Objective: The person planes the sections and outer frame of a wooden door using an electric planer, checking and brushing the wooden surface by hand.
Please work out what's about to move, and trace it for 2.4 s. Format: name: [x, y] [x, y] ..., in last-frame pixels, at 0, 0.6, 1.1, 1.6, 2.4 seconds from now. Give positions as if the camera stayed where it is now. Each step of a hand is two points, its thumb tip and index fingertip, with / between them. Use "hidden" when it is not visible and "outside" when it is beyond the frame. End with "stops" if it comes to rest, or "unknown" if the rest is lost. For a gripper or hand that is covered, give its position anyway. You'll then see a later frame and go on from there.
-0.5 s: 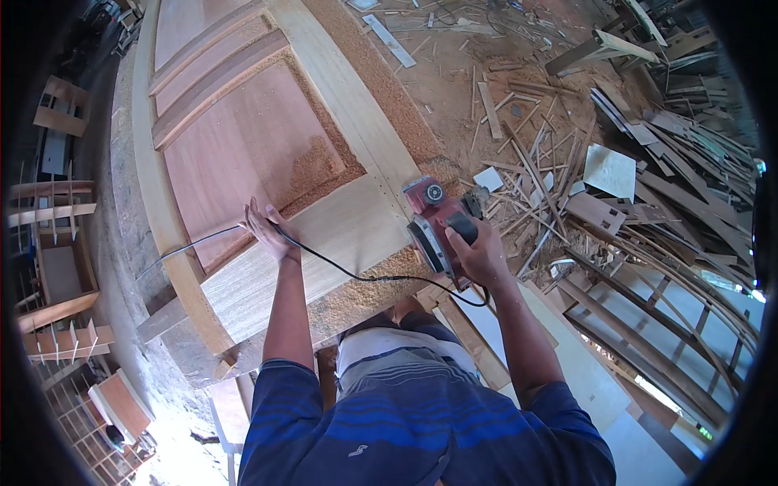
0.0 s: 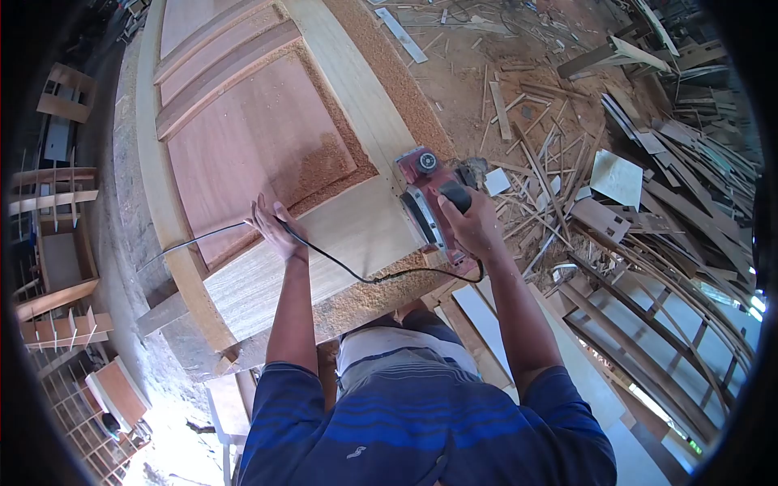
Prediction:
red electric planer: [434, 204] [410, 173] [391, 126] [373, 94] [338, 39]
black power cord: [328, 256] [326, 257] [330, 260] [332, 260] [331, 225]
right hand: [442, 200]/[450, 199] [415, 152]/[424, 158] [385, 102]/[389, 108] [361, 65]/[372, 83] [324, 9]/[334, 24]

